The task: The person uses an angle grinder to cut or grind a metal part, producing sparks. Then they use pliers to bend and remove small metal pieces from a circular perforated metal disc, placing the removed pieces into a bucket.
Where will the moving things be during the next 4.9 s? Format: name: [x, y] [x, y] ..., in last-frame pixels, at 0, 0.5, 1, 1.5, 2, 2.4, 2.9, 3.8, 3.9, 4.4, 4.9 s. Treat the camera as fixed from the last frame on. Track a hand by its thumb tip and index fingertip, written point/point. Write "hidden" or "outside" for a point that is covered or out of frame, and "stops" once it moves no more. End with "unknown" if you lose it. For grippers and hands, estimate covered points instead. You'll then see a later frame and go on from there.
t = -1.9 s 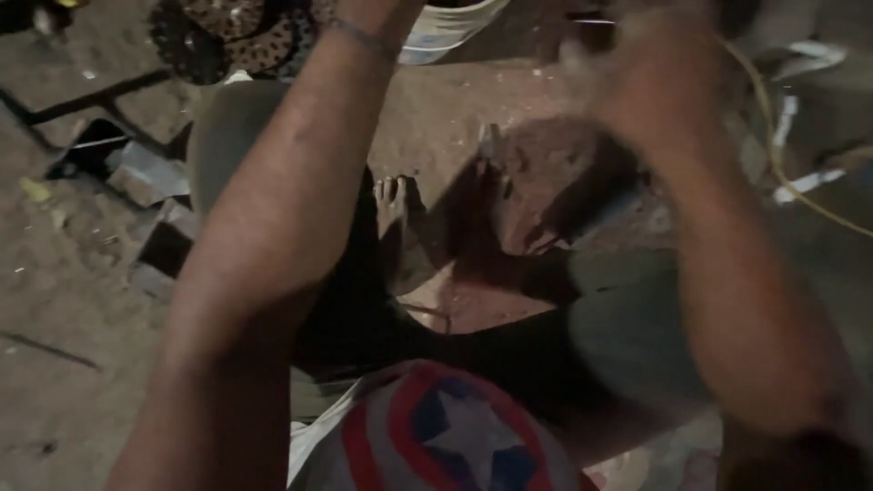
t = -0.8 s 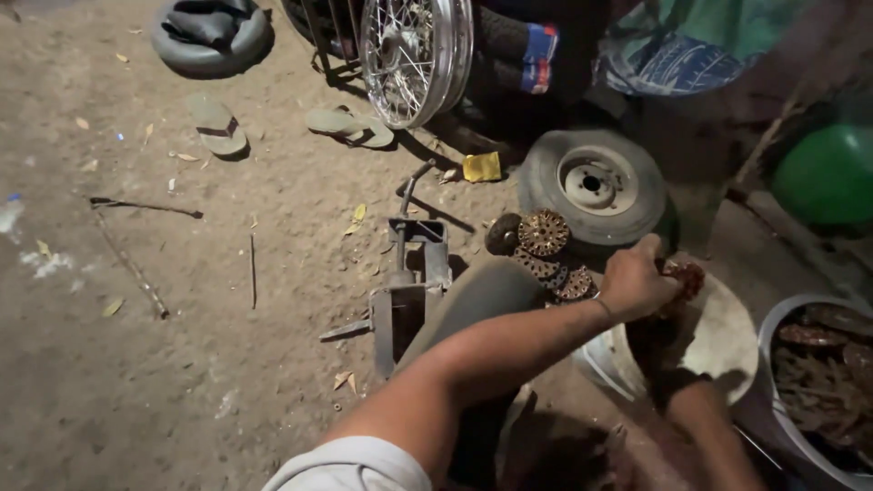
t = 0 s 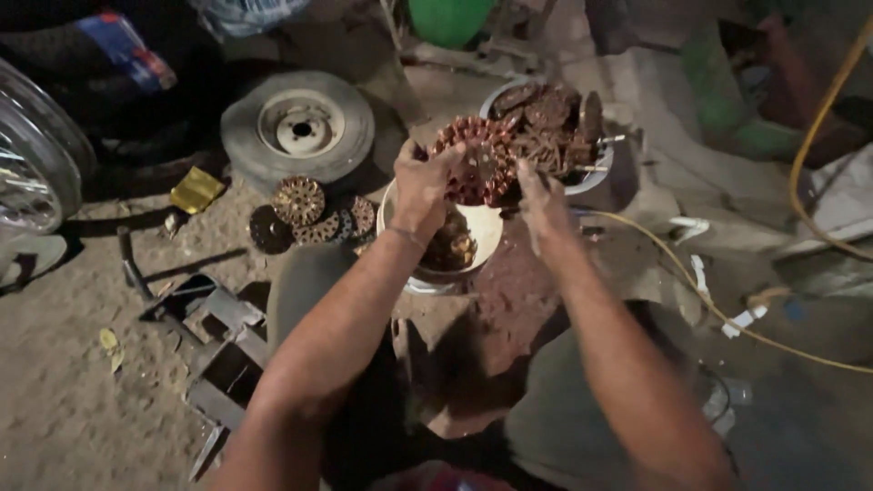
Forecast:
round perforated metal stator disc with copper windings: [473, 161] [445, 164] [496, 175] [498, 177] [427, 181] [454, 161] [460, 170] [439, 176] [436, 181] [457, 191] [458, 204]
pliers with pink-red handles: hidden [482, 313] [482, 313] [482, 313] [482, 313] hidden hidden [580, 200] [590, 211] [479, 249] [495, 257]
left hand: [471, 125]/[451, 109] [449, 132]/[429, 128] [522, 175]/[498, 151] [497, 180]/[501, 154] [434, 154]/[430, 148] [461, 144]/[464, 141] [462, 159]/[465, 158] [433, 169]/[432, 154] [430, 178]/[429, 163] [455, 194]/[450, 166] [459, 215]/[456, 206]
right hand: [517, 149]/[505, 153] [457, 151]/[457, 152] [512, 148]/[516, 146] [515, 138]/[503, 154] [535, 173]/[542, 169] [515, 268]/[525, 264] [501, 290]/[511, 291] [571, 217]/[560, 211] [576, 239]/[564, 222] [484, 286]/[469, 276] [512, 287]/[480, 290]

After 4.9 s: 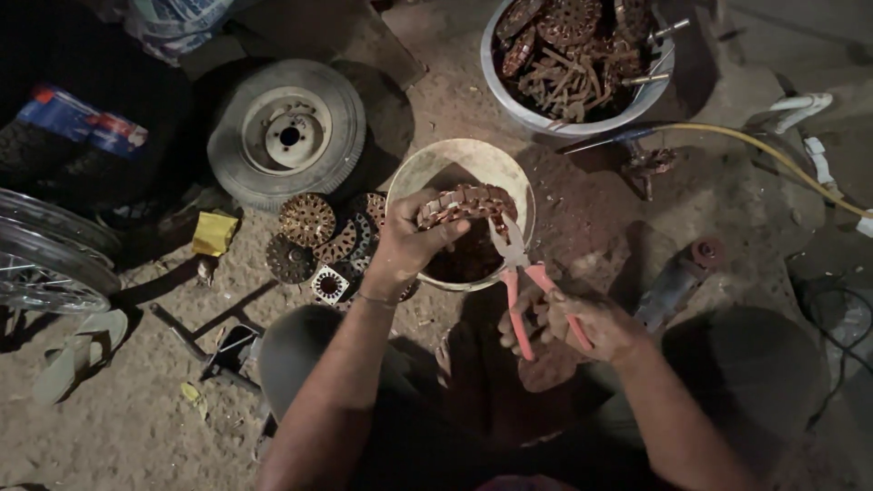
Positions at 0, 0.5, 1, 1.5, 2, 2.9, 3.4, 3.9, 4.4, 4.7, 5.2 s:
round perforated metal stator disc with copper windings: [464, 209] [459, 210] [478, 201] [473, 203] [452, 202] [475, 209] [464, 202] [443, 203] [428, 201] stops
pliers with pink-red handles: [521, 273] [501, 274] [517, 240] [516, 238] [521, 260] [514, 240] [506, 243] [513, 260] [495, 270] [497, 270] [481, 286]
left hand: [468, 224]/[463, 211] [459, 222]/[460, 196] [480, 202]/[470, 186] [477, 205]/[460, 185] [459, 217]/[453, 201] [476, 211]/[460, 189] [459, 203]/[442, 173] [430, 202]/[422, 184] [412, 233]/[417, 194] [411, 229]/[419, 190] [421, 226]/[426, 192]
right hand: [553, 293]/[517, 297] [495, 329]/[485, 321] [509, 278]/[520, 280] [518, 275]/[520, 264] [544, 290]/[507, 282] [521, 272]/[529, 257] [490, 287]/[498, 256] [494, 306]/[483, 283] [499, 317]/[473, 294] [505, 316]/[466, 289] [508, 338]/[489, 331]

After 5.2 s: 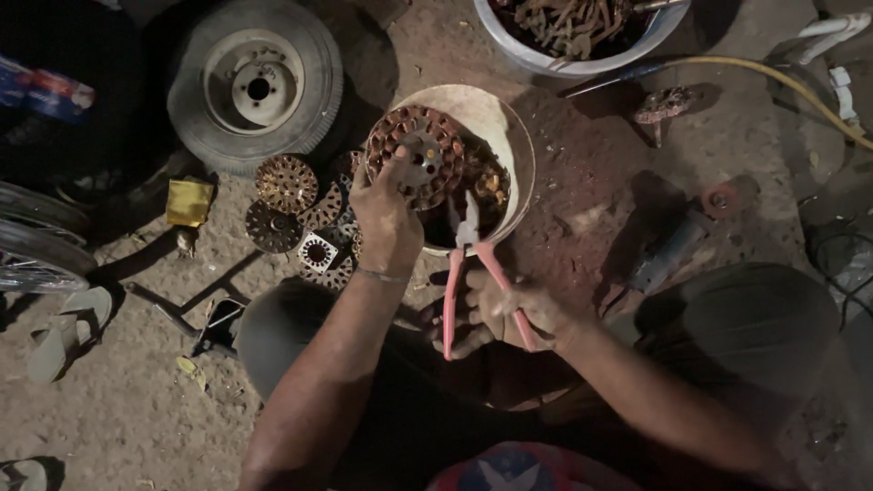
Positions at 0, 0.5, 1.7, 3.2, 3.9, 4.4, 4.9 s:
round perforated metal stator disc with copper windings: [415, 157] [423, 150] [426, 143] [406, 150] [419, 148] [430, 149] [412, 162]
pliers with pink-red handles: [471, 255] [491, 218] [487, 224] [490, 214] [486, 227] [483, 219] [489, 202]
left hand: [403, 186]/[407, 147] [410, 148]/[400, 125] [418, 159]/[410, 131] [390, 142]/[383, 128] [404, 157]/[397, 118] [426, 158]/[417, 123] [405, 156]/[402, 142]
right hand: [502, 306]/[482, 299] [491, 264]/[486, 236] [510, 274]/[509, 298] [497, 267]/[480, 254] [529, 267]/[489, 278] [469, 275]/[470, 270] [492, 251]/[504, 250]

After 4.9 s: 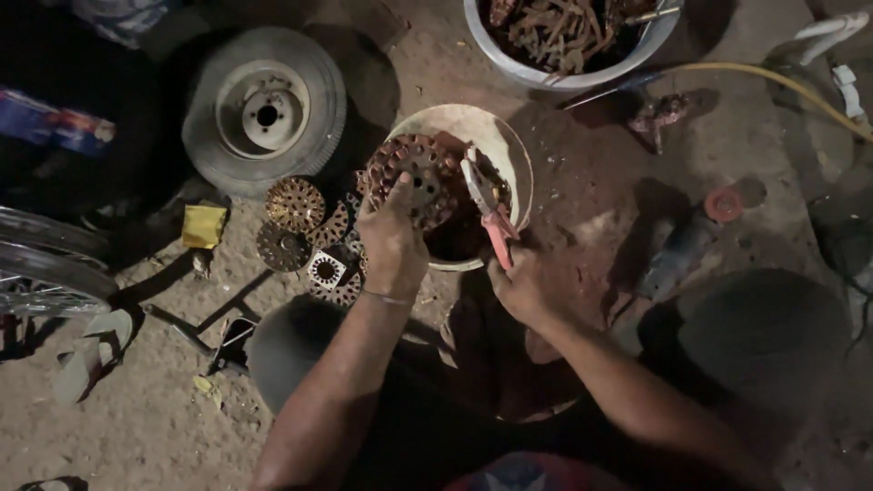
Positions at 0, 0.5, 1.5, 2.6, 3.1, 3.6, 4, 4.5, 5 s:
round perforated metal stator disc with copper windings: [413, 181] [396, 166] [415, 164] [436, 172] [407, 178] [400, 167] [408, 168] [420, 165] [420, 169]
pliers with pink-red handles: [491, 215] [492, 235] [480, 241] [485, 224] [490, 216] [484, 236] [480, 241] [491, 240] [486, 249]
left hand: [406, 176]/[404, 162] [383, 168]/[380, 151] [403, 178]/[404, 146] [438, 177]/[408, 147] [400, 177]/[394, 163] [391, 168]/[381, 149] [404, 172]/[392, 150] [409, 174]/[398, 142] [410, 181]/[400, 144]
right hand: [496, 264]/[508, 262] [492, 279]/[500, 283] [517, 276]/[474, 290] [487, 271]/[493, 258] [487, 263]/[498, 254] [498, 278]/[480, 279] [524, 289]/[481, 281] [534, 278]/[482, 286] [511, 302]/[493, 318]

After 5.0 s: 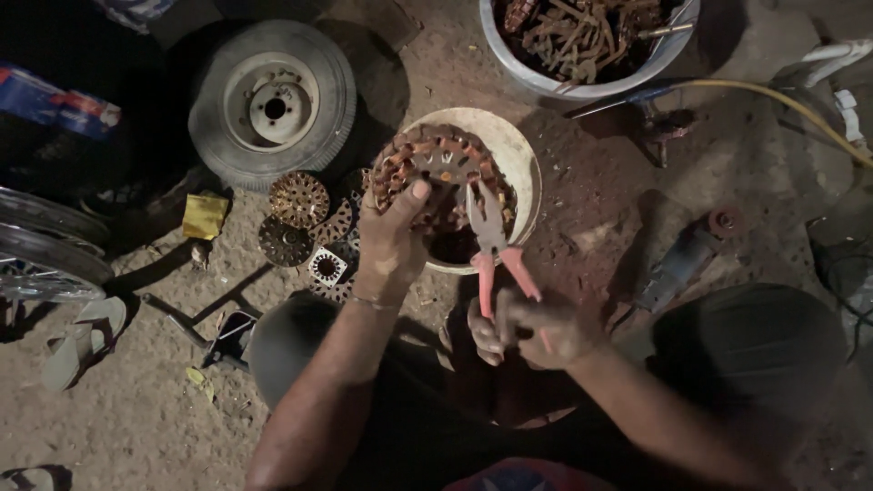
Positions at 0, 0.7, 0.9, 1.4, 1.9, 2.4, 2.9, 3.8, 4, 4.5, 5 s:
round perforated metal stator disc with copper windings: [432, 172] [433, 174] [415, 174] [404, 167] [414, 165] [431, 167] [450, 175] [451, 172] [449, 170] [447, 169] [422, 184]
pliers with pink-red handles: [495, 255] [481, 231] [498, 221] [494, 244] [489, 248] [486, 245] [493, 250] [487, 224] [492, 226] [514, 241] [477, 231]
left hand: [423, 184]/[413, 146] [434, 176]/[422, 160] [409, 172]/[400, 153] [388, 170]/[389, 154] [405, 174]/[400, 157] [418, 177]/[419, 154] [442, 183]/[432, 143] [457, 180]/[432, 153] [453, 179]/[434, 152] [450, 191]/[443, 154] [430, 181]/[420, 171]
right hand: [519, 309]/[499, 325] [494, 282]/[497, 273] [496, 268]/[504, 263] [499, 292]/[507, 285] [524, 310]/[491, 295] [523, 287]/[481, 292] [496, 301]/[486, 309] [494, 271]/[492, 242] [491, 266]/[492, 246] [549, 288]/[519, 311] [491, 277]/[498, 274]

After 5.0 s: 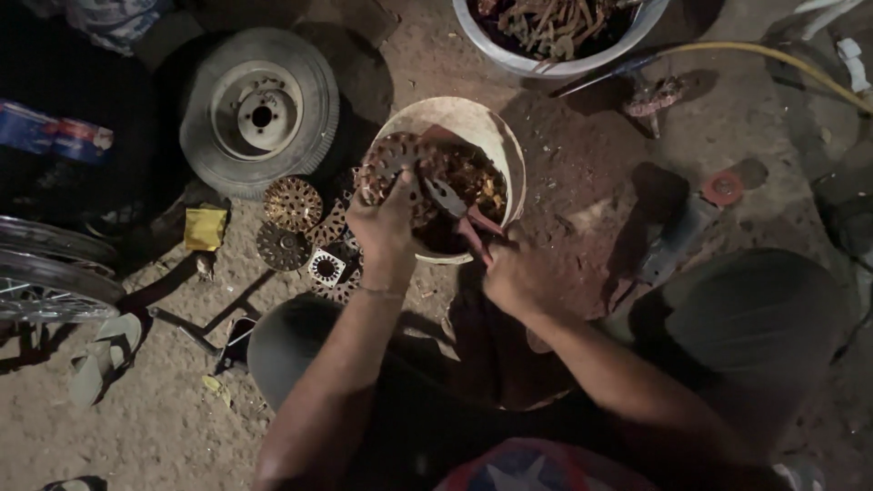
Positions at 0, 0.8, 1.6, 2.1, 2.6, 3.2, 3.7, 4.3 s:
round perforated metal stator disc with copper windings: [402, 176] [387, 163] [414, 155] [381, 159] [383, 150] [406, 146] [416, 159] [423, 169]
pliers with pink-red handles: [465, 218] [484, 232] [483, 210] [461, 246] [463, 236] [474, 225] [473, 241] [477, 214]
left hand: [410, 172]/[399, 163] [383, 159]/[375, 143] [412, 166]/[400, 141] [372, 160]/[365, 145] [375, 155]/[370, 125] [402, 161]/[391, 130] [411, 174]/[401, 137] [422, 172]/[404, 142]
right hand: [482, 263]/[490, 259] [479, 277]/[480, 278] [495, 260]/[487, 247] [470, 280]/[478, 257] [492, 284]/[462, 255] [511, 264]/[492, 284] [497, 288]/[503, 322] [467, 264]/[481, 269]

